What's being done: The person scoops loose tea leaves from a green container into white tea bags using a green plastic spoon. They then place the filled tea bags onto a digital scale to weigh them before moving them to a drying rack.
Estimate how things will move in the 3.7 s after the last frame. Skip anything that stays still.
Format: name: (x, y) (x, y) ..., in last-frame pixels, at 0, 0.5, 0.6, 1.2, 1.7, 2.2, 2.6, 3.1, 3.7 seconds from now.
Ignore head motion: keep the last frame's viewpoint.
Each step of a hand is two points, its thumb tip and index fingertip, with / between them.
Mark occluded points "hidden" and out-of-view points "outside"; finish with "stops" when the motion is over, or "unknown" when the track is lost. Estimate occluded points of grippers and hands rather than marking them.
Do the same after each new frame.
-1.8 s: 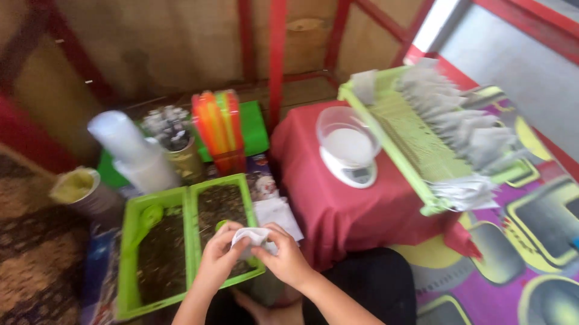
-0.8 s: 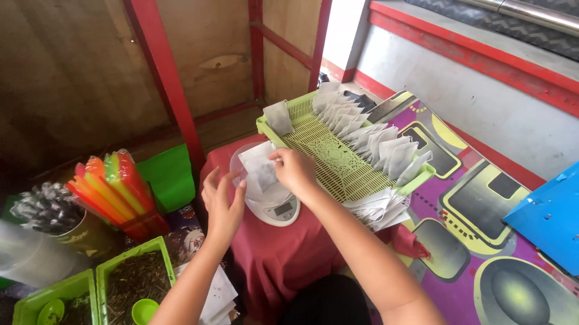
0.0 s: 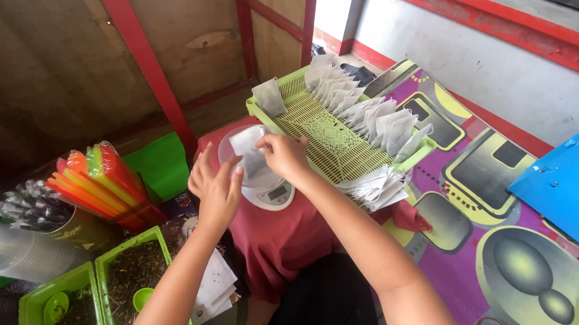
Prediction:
left hand: (241, 168)/(240, 159) (248, 175)/(251, 164) (249, 176)/(250, 164) (234, 176)/(220, 155) (242, 179)/(214, 161) (246, 183)/(217, 162) (241, 183)/(214, 163) (238, 182)/(218, 161) (238, 180)/(221, 161)
right hand: (267, 149)/(258, 147) (295, 202)/(284, 201) (294, 205)/(284, 201) (295, 210)/(284, 200) (295, 210)/(284, 201) (296, 209)/(284, 201) (295, 209)/(284, 202) (295, 206)/(285, 202) (288, 200)/(289, 191)

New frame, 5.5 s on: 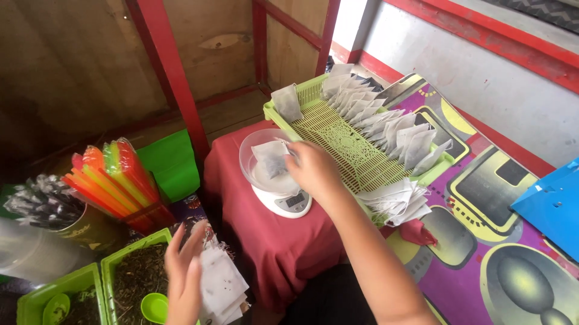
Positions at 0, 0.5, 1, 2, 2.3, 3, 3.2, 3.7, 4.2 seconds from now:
white tea bag: (272, 159) (266, 146) (198, 251) (260, 157) (273, 146) (272, 154) stops
right hand: (288, 157)/(290, 148) (269, 154)/(269, 124) (196, 257)/(200, 245) (268, 139)/(258, 130) (285, 132)/(275, 135) (281, 142)/(265, 136) (281, 138)/(264, 132) (286, 126)/(269, 124) (283, 134)/(275, 133)

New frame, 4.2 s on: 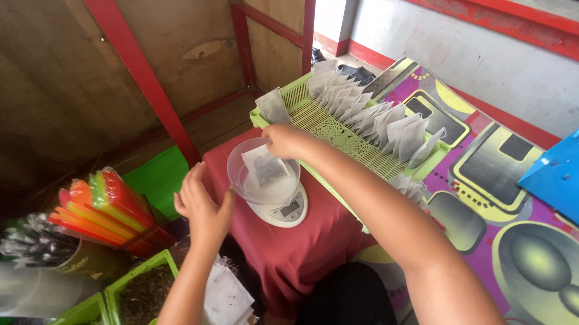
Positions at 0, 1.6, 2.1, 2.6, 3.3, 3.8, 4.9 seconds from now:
white tea bag: (266, 166) (286, 112) (285, 114) (273, 121) stops
white tea bag: hidden hidden hidden (205, 288) (205, 288) (201, 295) outside
left hand: (231, 192)/(204, 165) (224, 270)/(201, 246) unknown
right hand: (272, 143)/(264, 143) (294, 105)/(293, 99) (288, 103)/(292, 88) (297, 87)/(293, 74) (228, 290)/(212, 280) (222, 295)/(224, 298) outside/(169, 322)

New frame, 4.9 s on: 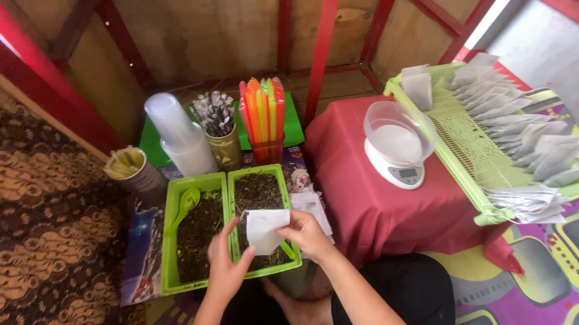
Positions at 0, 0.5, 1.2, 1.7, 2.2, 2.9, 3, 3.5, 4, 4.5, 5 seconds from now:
green plastic spoon: (286, 247) (286, 247) (286, 247) (286, 247) hidden hidden hidden (273, 232) (277, 225) (277, 215) (278, 219)
white tea bag: (266, 230) (260, 233) (254, 246) (258, 240) (260, 232) (261, 243) (258, 244) (238, 233) (243, 228) stops
left hand: (254, 249)/(236, 222) (253, 222)/(259, 223) (272, 245)/(256, 220) (267, 243)/(256, 220) (268, 239)/(265, 220) (272, 244)/(268, 216) (275, 244)/(265, 214) (260, 230)/(243, 209) (266, 231)/(241, 206) (266, 231)/(246, 204) (265, 230)/(247, 205)
right hand: (275, 230)/(271, 219) (272, 225)/(268, 224) (256, 246)/(265, 244) (269, 236)/(264, 242) (269, 228)/(273, 235) (264, 230)/(265, 232) (267, 235)/(262, 229) (279, 244)/(285, 230) (283, 230)/(289, 228) (282, 230)/(281, 225) (287, 216)/(284, 215)

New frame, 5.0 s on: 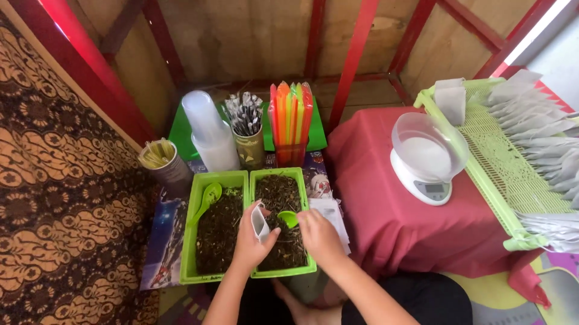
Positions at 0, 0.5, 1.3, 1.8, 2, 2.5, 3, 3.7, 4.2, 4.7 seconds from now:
green plastic spoon: (291, 219) (292, 221) (301, 223) (302, 220) (302, 217) (293, 216) (286, 218) (274, 220) (306, 219) (296, 234)
white tea bag: (260, 224) (261, 225) (262, 226) (266, 228) (267, 228) (270, 234) (268, 233) (264, 230) (261, 223) (261, 222)
left hand: (278, 229)/(261, 202) (280, 231)/(261, 203) (280, 234)/(264, 206) (283, 235)/(271, 214) (285, 240)/(273, 216) (288, 237)/(279, 218) (285, 237)/(276, 217) (278, 235)/(269, 214) (276, 232)/(263, 207) (275, 230)/(263, 207)
right hand: (300, 217)/(297, 216) (302, 219)/(298, 218) (325, 215)/(315, 217) (332, 213)/(320, 214) (337, 207)/(324, 210) (314, 201)/(304, 205) (297, 211)/(291, 213) (283, 233)/(279, 228) (328, 232)/(321, 224) (301, 254)/(301, 246)

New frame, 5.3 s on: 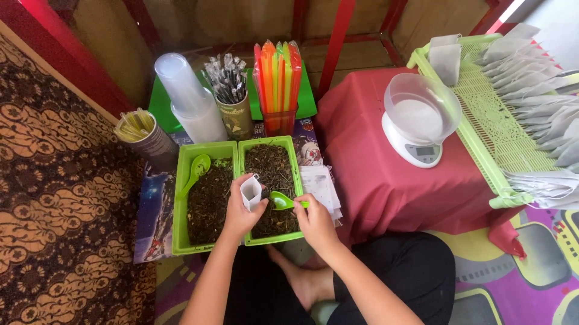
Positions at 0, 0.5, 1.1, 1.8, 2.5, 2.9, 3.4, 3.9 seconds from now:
green plastic spoon: (288, 202) (292, 200) (296, 189) (278, 180) (268, 188) (269, 185) (299, 181) (280, 182)
right hand: (296, 204)/(294, 204) (312, 196)/(306, 196) (319, 189)/(313, 187) (300, 179)/(293, 177) (278, 197)/(270, 193) (283, 210)/(275, 203) (312, 191)/(307, 184) (285, 189)/(283, 184)

